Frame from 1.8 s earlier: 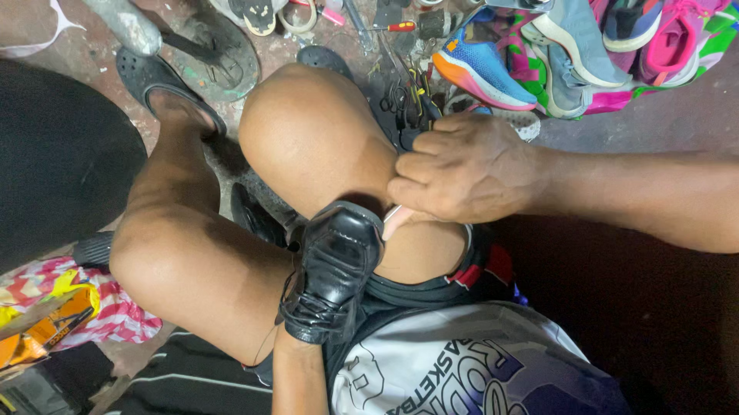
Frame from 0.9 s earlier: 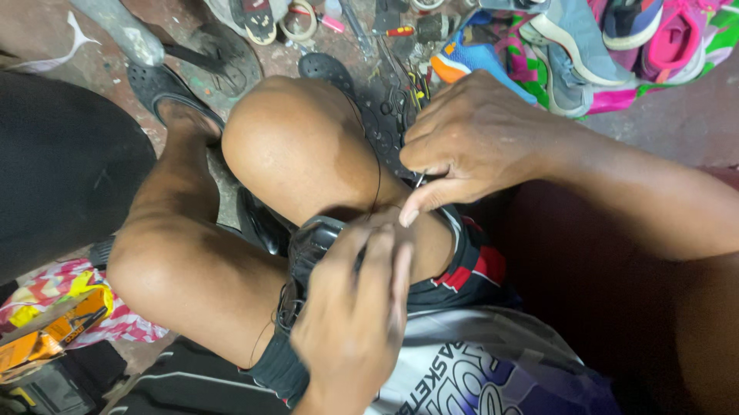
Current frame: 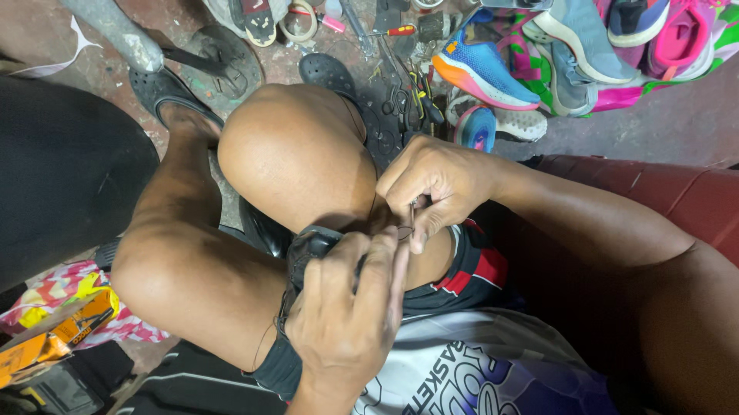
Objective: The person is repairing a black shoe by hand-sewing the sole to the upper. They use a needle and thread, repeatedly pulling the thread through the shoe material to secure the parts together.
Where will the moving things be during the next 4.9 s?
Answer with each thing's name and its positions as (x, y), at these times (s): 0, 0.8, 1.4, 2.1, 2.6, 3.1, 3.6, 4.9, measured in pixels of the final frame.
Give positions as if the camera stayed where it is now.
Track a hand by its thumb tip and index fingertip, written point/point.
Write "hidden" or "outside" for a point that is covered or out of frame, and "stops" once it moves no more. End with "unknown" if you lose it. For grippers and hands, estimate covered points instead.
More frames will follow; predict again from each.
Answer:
black leather lace-up shoe: (307, 259) (332, 234) (345, 248) (340, 251) (332, 244) (331, 292) (333, 264) (324, 279)
sewing awl with brass-colored handle: (416, 205) (394, 212) (388, 231) (398, 226) (406, 222) (384, 226) (391, 190) (384, 205)
black sewing thread: (400, 228) (360, 246) (376, 263) (382, 261) (378, 256) (377, 216) (268, 309) hidden
left hand: (400, 246)/(383, 235) (352, 265)/(335, 233) (404, 260)/(301, 204) (392, 255)/(281, 200) (390, 247)/(274, 188) (309, 347)/(274, 321) (234, 367)/(260, 374) (281, 366)/(287, 376)
right hand: (426, 256)/(423, 221) (379, 234)/(373, 223) (389, 252)/(384, 240) (421, 34)/(414, 20) (418, 211)/(388, 182) (371, 286)/(327, 208) (368, 239)/(336, 184) (350, 261)/(323, 200)

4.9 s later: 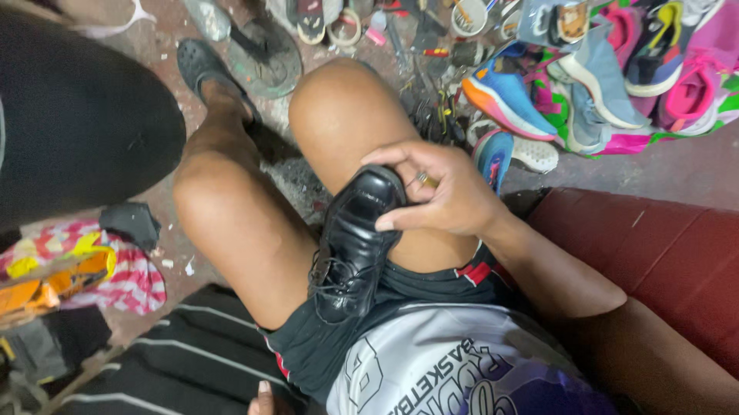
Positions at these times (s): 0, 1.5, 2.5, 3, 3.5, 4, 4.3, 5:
black leather lace-up shoe: (356, 242) (351, 240) (348, 261) (351, 265) (350, 263) (354, 257) (354, 257) (337, 239)
sewing awl with brass-colored handle: (425, 179) (417, 184) (355, 190) (350, 193) (384, 190) (418, 146) (417, 139) (471, 132)
black sewing thread: hidden (312, 320) (383, 163) (384, 164) (386, 159) (374, 177) (384, 168) (420, 175)
left hand: (271, 352)/(274, 365) (332, 287)/(330, 312) (325, 289)/(324, 296) (341, 297)/(345, 292) (336, 296)/(342, 290) (332, 302)/(339, 299) (260, 340)/(272, 332) (394, 235)/(320, 163)
right hand: (384, 229)/(368, 167) (382, 231)/(364, 168) (360, 244)/(334, 171) (359, 238)/(341, 177) (373, 243)/(352, 181) (403, 151)/(411, 173) (405, 143)/(406, 168) (469, 134)/(445, 137)

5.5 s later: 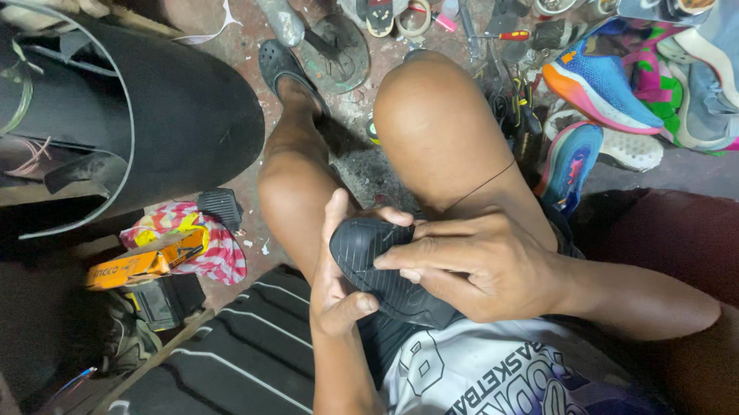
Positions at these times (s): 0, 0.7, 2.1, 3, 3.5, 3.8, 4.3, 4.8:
black leather lace-up shoe: (381, 267) (390, 256) (428, 247) (440, 247) (400, 255) (395, 235) (401, 247) (393, 237)
sewing awl with brass-colored handle: (375, 270) (391, 269) (459, 225) (470, 223) (484, 231) (486, 224) (482, 239) (476, 218)
left hand: (373, 304)/(340, 189) (403, 304)/(360, 198) (449, 248)/(412, 187) (363, 293)/(399, 288) (325, 286)/(387, 238) (327, 269)/(386, 212) (355, 279)/(386, 235) (347, 278)/(378, 218)
right hand: (414, 276)/(387, 260) (433, 279)/(400, 259) (507, 270)/(456, 228) (498, 236)/(478, 221) (501, 238)/(487, 231) (514, 236)/(491, 230) (504, 255)/(489, 243) (494, 223)/(492, 224)

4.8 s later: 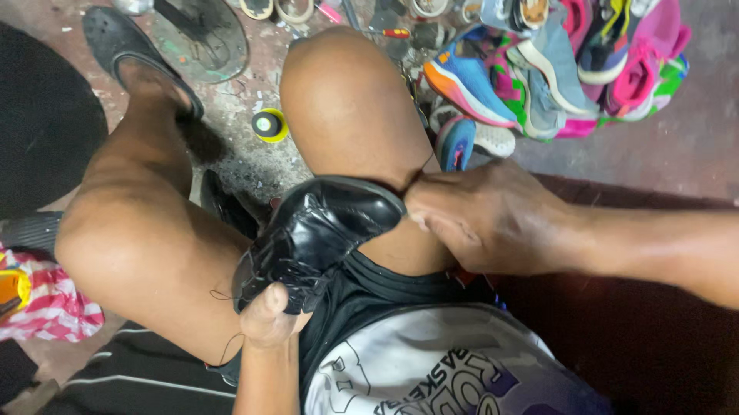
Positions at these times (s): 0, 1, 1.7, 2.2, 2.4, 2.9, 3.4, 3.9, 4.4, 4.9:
black leather lace-up shoe: (314, 242) (320, 196) (342, 198) (346, 189) (336, 197) (335, 196) (339, 210) (337, 212) stops
sewing awl with brass-colored handle: (413, 212) (480, 153) stops
black sewing thread: (423, 166) (414, 210) (225, 306) (342, 245) (451, 187) (214, 326) (239, 313) (243, 321) (237, 324) (232, 326)
left hand: (276, 299)/(301, 223) (192, 380)/(219, 287) (160, 394)/(154, 391) (319, 255)/(300, 250) (221, 220)/(188, 247) (302, 274)/(290, 264) (246, 320)/(220, 305) (232, 341)/(214, 328) (342, 300)/(310, 274) (324, 271)/(304, 256)
right hand: (432, 216)/(431, 217) (311, 275)/(326, 257) (363, 216)/(396, 218) (350, 250)/(377, 242) (347, 263)/(362, 249) (343, 266)/(363, 253) (351, 253)/(374, 248) (357, 254)/(384, 256) (358, 253)/(382, 256) (354, 257)/(379, 259)

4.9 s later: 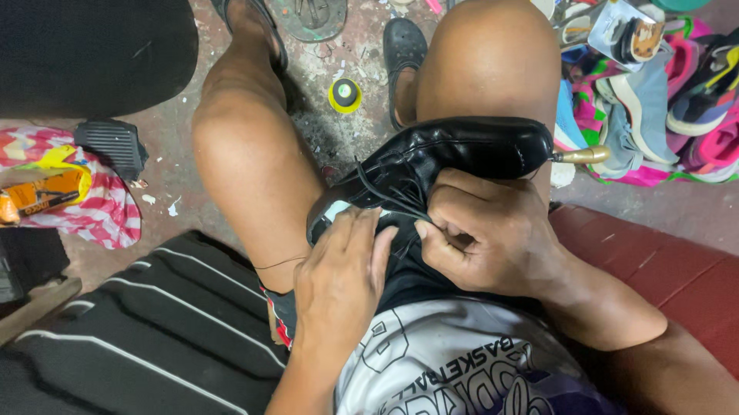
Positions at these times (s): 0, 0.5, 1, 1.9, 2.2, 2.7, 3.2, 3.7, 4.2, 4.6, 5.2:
black leather lace-up shoe: (418, 178) (420, 176) (444, 159) (455, 156) (403, 170) (369, 212) (362, 204) (370, 199) (375, 199) (375, 198) (373, 190)
sewing awl with brass-colored handle: (582, 154) (582, 154) (582, 154) (582, 154) (582, 154) (556, 169) (502, 185) (499, 189) (504, 194) (502, 195) (501, 187)
black sewing thread: (281, 263) (264, 270) (502, 184) (466, 190) (450, 191) (442, 204) hidden hidden hidden hidden hidden
left hand: (384, 234)/(369, 215) (375, 242)/(365, 236) (327, 266)/(337, 269) (323, 256)/(331, 251) (354, 244)/(354, 245) (360, 236)/(363, 229) (342, 224)/(344, 219) (348, 228)/(347, 224) (350, 221)/(347, 217) (347, 214)/(343, 212) (344, 210)/(338, 209)
right hand: (424, 226)/(452, 233) (425, 229)/(453, 235) (407, 240)/(428, 232) (406, 252)/(420, 237) (400, 269)/(409, 244) (552, 192)/(537, 164) (540, 204)/(524, 189) (508, 203)/(511, 194) (504, 205)/(520, 192) (505, 211)/(523, 193) (502, 198)/(525, 186)

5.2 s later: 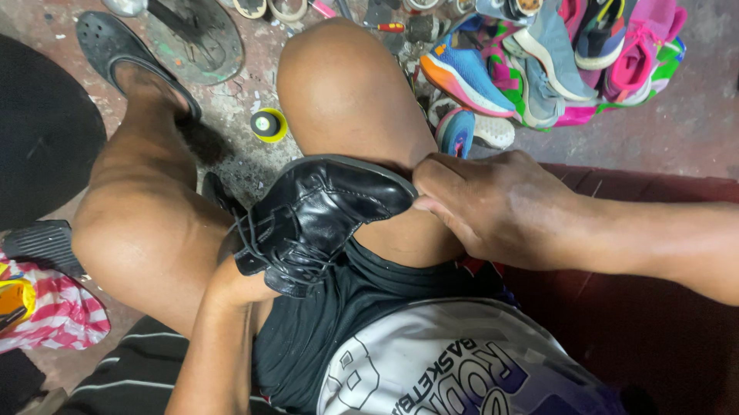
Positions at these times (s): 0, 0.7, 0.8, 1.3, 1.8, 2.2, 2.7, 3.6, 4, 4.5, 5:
black leather lace-up shoe: (319, 221) (327, 251) (327, 252) (341, 246) (339, 252) (335, 261) (383, 217) (383, 226) (383, 228) (375, 197) (368, 239)
sewing awl with brass-colored handle: (421, 198) (414, 191) (413, 190) (407, 184) (443, 129) (451, 152) (440, 173) (417, 188) (423, 178) (430, 166) (456, 172)
black sewing thread: hidden (238, 342) (241, 340) (302, 313) (428, 175) (425, 180) (443, 200) (438, 213) (426, 221) (421, 206) (436, 166)
left hand: (300, 247)/(295, 247) (346, 232)/(339, 235) (347, 216)/(343, 220) (387, 197)/(361, 213) (351, 240)/(352, 234) (274, 309)/(251, 301) (407, 194)/(405, 180) (438, 214)/(397, 114) (434, 221)/(376, 122) (437, 201)/(366, 95) (306, 275)/(259, 232)
right hand: (425, 209)/(441, 193) (432, 205)/(411, 188) (434, 197)/(419, 181) (425, 193)/(449, 157) (439, 176)/(479, 103) (457, 198)/(493, 124) (451, 235)/(427, 170) (427, 189)/(426, 180) (479, 10)/(482, 10) (461, 157)/(433, 128) (459, 192)/(414, 141)

